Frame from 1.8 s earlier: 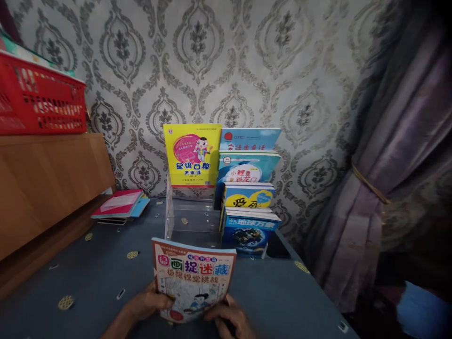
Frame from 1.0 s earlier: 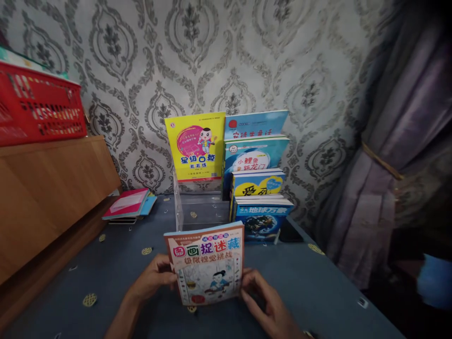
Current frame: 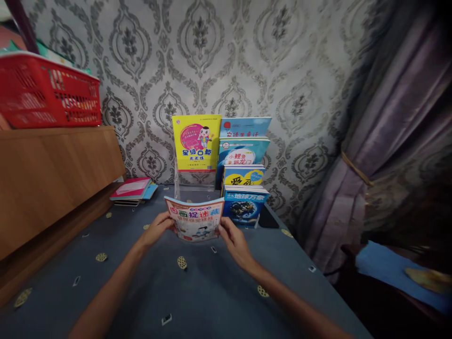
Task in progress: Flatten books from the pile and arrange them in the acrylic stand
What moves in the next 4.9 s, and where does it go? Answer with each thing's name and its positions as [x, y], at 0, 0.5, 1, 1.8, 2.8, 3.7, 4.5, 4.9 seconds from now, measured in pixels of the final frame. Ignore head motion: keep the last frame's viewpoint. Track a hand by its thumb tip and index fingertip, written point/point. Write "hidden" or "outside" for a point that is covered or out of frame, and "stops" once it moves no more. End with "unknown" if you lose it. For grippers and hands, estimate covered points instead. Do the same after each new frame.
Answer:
brown-bordered picture puzzle book: [196, 220] [188, 199] [190, 167] [195, 159] [196, 163] stops
left hand: [177, 222]/[182, 220] [172, 192]/[174, 197] [171, 165]/[175, 161] [180, 161]/[180, 157] [177, 165]/[178, 165] [177, 166]/[176, 161] [177, 172]/[176, 166] [178, 174]/[177, 168]
right hand: [218, 225]/[214, 225] [213, 202]/[208, 199] [209, 169]/[211, 172] unknown

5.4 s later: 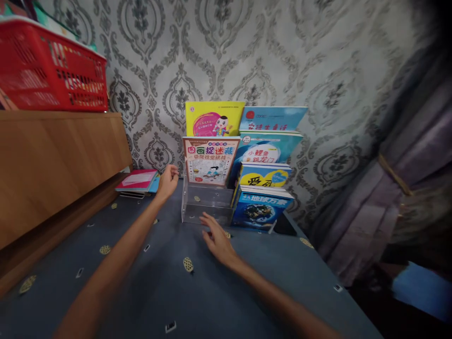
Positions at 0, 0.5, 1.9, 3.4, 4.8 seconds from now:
pink picture puzzle book: [138, 179] [138, 179] [137, 180] [143, 189] [147, 226]
left hand: [174, 177]/[177, 170] [146, 195]/[145, 183] [142, 190]/[144, 192] [138, 203]/[145, 192] [148, 209]/[144, 206]
right hand: [205, 232]/[197, 218] [202, 245]/[195, 237] [200, 247]/[193, 244] stops

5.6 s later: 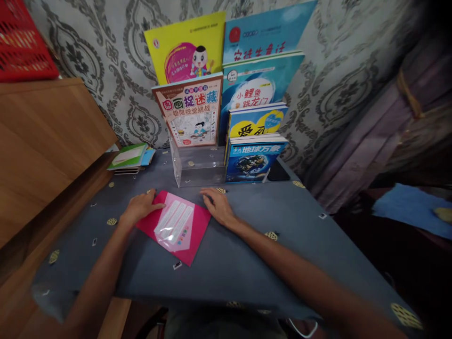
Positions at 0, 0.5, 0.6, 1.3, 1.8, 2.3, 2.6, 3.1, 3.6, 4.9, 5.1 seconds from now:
pink picture puzzle book: [174, 225] [205, 225] [208, 226] [248, 226] [273, 243] [276, 251] [277, 246] [280, 249] [279, 248] [271, 242] [271, 242]
left hand: [164, 203]/[155, 198] [183, 209]/[177, 204] [185, 209]/[180, 205] [217, 211]/[214, 202] [231, 219]/[231, 212] [231, 220]/[232, 216] [235, 225]/[233, 215] [246, 258]/[238, 219] [237, 252]/[236, 223] [239, 215]/[237, 204] [232, 210]/[235, 199]
right hand: [204, 197]/[196, 194] [193, 216]/[186, 217] [193, 220]/[187, 220] [234, 212]/[227, 203] [260, 220]/[255, 212] [240, 211]/[227, 203] [248, 209]/[236, 203] [292, 223]/[280, 214] [310, 235]/[301, 226] [267, 210]/[266, 197] [266, 209]/[264, 197]

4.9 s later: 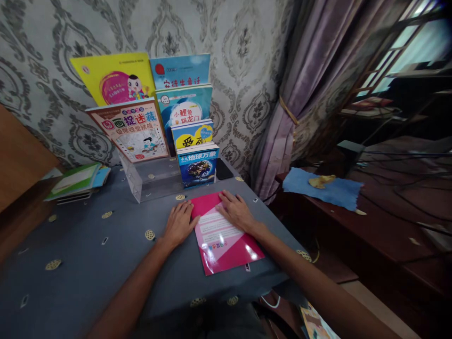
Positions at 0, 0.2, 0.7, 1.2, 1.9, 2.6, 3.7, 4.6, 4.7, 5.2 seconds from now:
pink picture puzzle book: [222, 232] [222, 232] [220, 229] [220, 229] [220, 229] [220, 229] [220, 229] [220, 229] [220, 229] [220, 244]
left hand: [197, 216]/[195, 206] [190, 213]/[193, 202] [180, 211]/[182, 193] [181, 215]/[186, 196] [182, 214]/[187, 196] [201, 221]/[194, 204] [222, 207]/[223, 198] [249, 268]/[257, 254] [249, 285]/[255, 256] [215, 299]/[232, 268]
right hand: [218, 206]/[217, 195] [217, 205]/[216, 195] [194, 211]/[193, 201] [193, 212]/[187, 204] [203, 272]/[191, 257] [225, 298]/[216, 265] [255, 281]/[247, 255] [258, 284]/[248, 259] [259, 285]/[246, 260] [262, 298]/[252, 274]

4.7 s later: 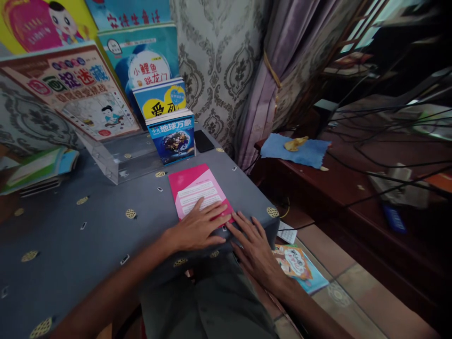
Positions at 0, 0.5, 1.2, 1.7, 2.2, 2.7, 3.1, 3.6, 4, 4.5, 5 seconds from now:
pink picture puzzle book: [200, 198] [200, 212] [213, 229] [189, 163] [199, 186] [199, 189] stops
left hand: [225, 241]/[231, 217] [197, 257]/[211, 230] [193, 265]/[213, 253] [173, 181]/[172, 173] [180, 198]/[176, 188] [175, 197]/[175, 187] [171, 182]/[174, 178] [171, 183]/[173, 176] [171, 183]/[174, 177] [171, 183]/[174, 175] [173, 180]/[177, 174]
right hand: [234, 239]/[223, 221] [236, 249]/[227, 232] [235, 223]/[220, 214] [214, 177]/[208, 178] [215, 180]/[218, 188] [214, 183]/[218, 189] [217, 184]/[217, 184] [178, 179]/[171, 171] [166, 183]/[165, 171] [199, 159]/[193, 159] [205, 149]/[197, 153]

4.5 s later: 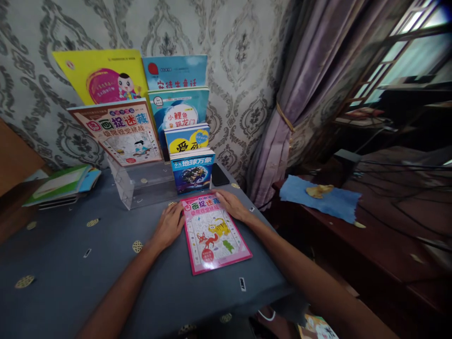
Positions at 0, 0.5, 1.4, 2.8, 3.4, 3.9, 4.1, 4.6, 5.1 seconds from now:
left hand: [183, 216]/[187, 207] [186, 213]/[190, 206] [220, 220]/[230, 215] [187, 215]/[189, 204] [176, 214]/[186, 202] [177, 214]/[186, 202] [177, 214]/[186, 202] [177, 216]/[187, 206] [182, 216]/[185, 209]
right hand: [215, 194]/[208, 192] [221, 185]/[212, 186] [220, 185]/[213, 186] [209, 205]/[204, 200] [190, 255]/[182, 249] [217, 298]/[203, 268] [241, 284]/[226, 260] [229, 241]/[220, 228] [214, 218]/[208, 209]

